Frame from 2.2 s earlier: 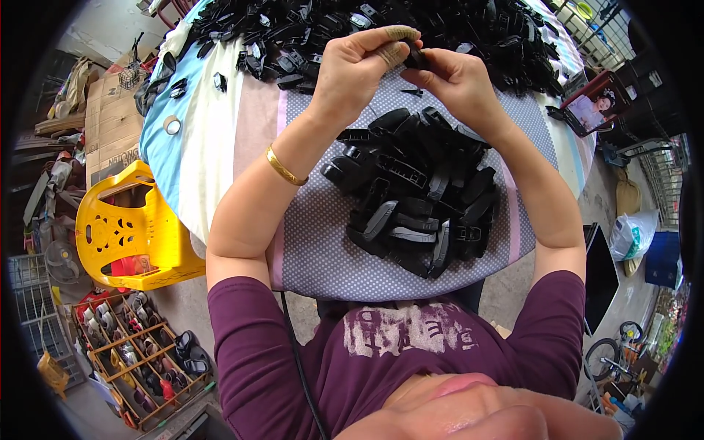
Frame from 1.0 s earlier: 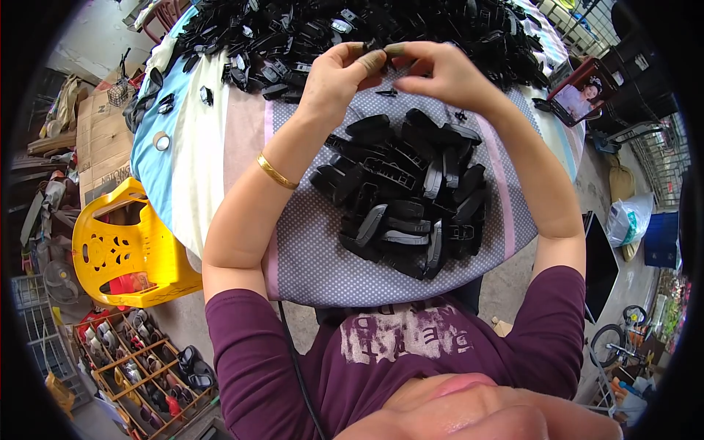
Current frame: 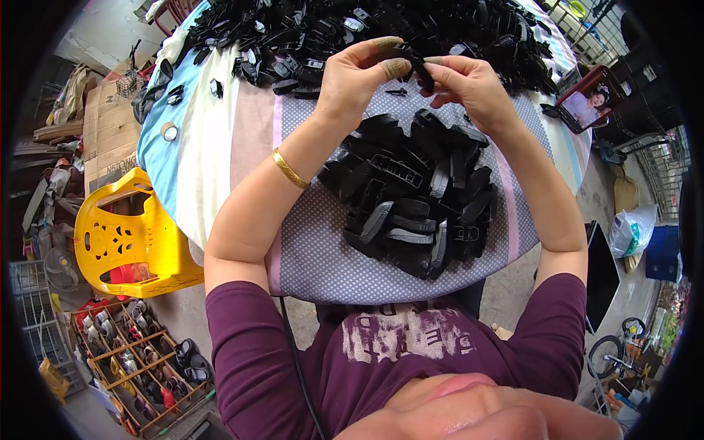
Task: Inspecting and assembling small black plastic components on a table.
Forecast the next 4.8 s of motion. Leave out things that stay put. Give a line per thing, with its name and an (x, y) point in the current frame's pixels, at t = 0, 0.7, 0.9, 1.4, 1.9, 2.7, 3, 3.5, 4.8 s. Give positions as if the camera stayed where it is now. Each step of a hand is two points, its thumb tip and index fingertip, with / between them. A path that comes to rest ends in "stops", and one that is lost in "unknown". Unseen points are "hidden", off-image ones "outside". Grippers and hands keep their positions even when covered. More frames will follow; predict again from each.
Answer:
black plastic clip: hidden hidden hidden (442, 82) (397, 82) (422, 73) (413, 66) (416, 76) hidden
left hand: (403, 65)/(399, 42) (409, 61)/(415, 46) (413, 64)/(421, 49) (452, 101)/(446, 80) (399, 93)/(409, 76) (414, 80)/(413, 50) (401, 57)/(403, 33) (411, 72)/(421, 47) (383, 64)/(390, 50)
right hand: (430, 66)/(416, 62) (410, 87)/(405, 78) (416, 91)/(412, 78) (495, 46)/(488, 30) (476, 40)/(479, 30) (427, 64)/(414, 63) (418, 69)/(411, 63) (425, 97)/(415, 62) (461, 42)/(473, 27)

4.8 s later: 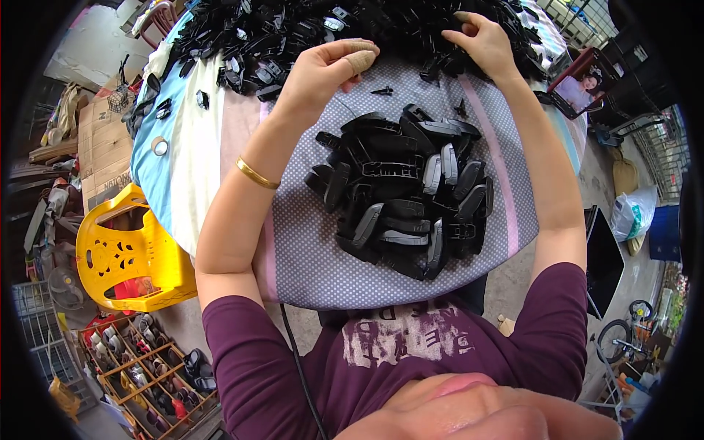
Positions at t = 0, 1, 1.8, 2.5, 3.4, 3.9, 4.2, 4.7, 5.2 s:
black plastic clip: hidden (395, 67) (427, 122) hidden hidden hidden hidden hidden hidden
black plastic clip: hidden hidden hidden (400, 76) (399, 67) (397, 72) (421, 114) hidden hidden
curved black plastic cover: hidden hidden (509, 68) (439, 32) hidden hidden hidden hidden hidden
black plastic clip: hidden hidden hidden hidden hidden hidden (426, 80) (414, 79) (377, 52)
left hand: (364, 62)/(370, 47) (382, 63)/(383, 40) (423, 117)/(410, 111) (393, 79)/(399, 53) (388, 62)/(376, 27) (386, 65)/(385, 28) (406, 108)/(397, 100) (413, 91)/(410, 71) (378, 61)/(370, 34)
right hand: (445, 33)/(456, 17) (395, 79)/(391, 56) (506, 68)/(516, 61) (445, 38)/(438, 21) (402, 77)/(400, 50) (394, 96)/(392, 81) (466, 34)/(466, 24) (453, 32)/(459, 13) (400, 65)/(396, 43)

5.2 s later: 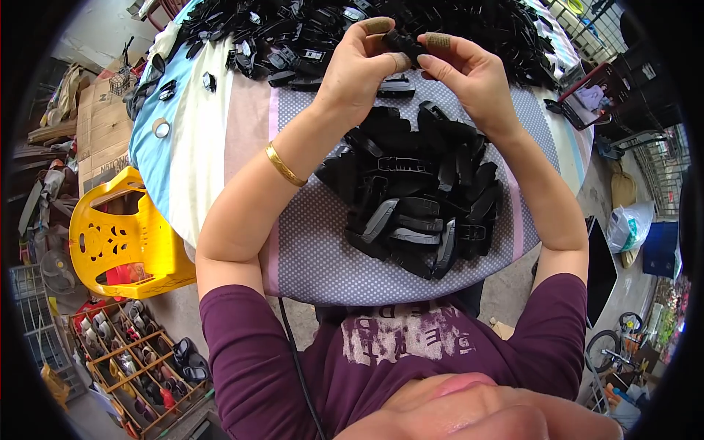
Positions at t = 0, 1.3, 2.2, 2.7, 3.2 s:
pile of assembled black plastic clips: (414, 190) (414, 190) (420, 193) (421, 233) (406, 253)
black plastic clip: (403, 46) (427, 68) hidden hidden hidden
left hand: (402, 56)/(394, 28) (423, 58)/(431, 41) (391, 84)/(400, 68) (385, 138)/(394, 101) (398, 166)/(417, 126)
right hand: (424, 62)/(420, 39) (418, 85)/(413, 74) (455, 122)/(421, 84) (474, 152)/(429, 123) (467, 252)/(438, 203)

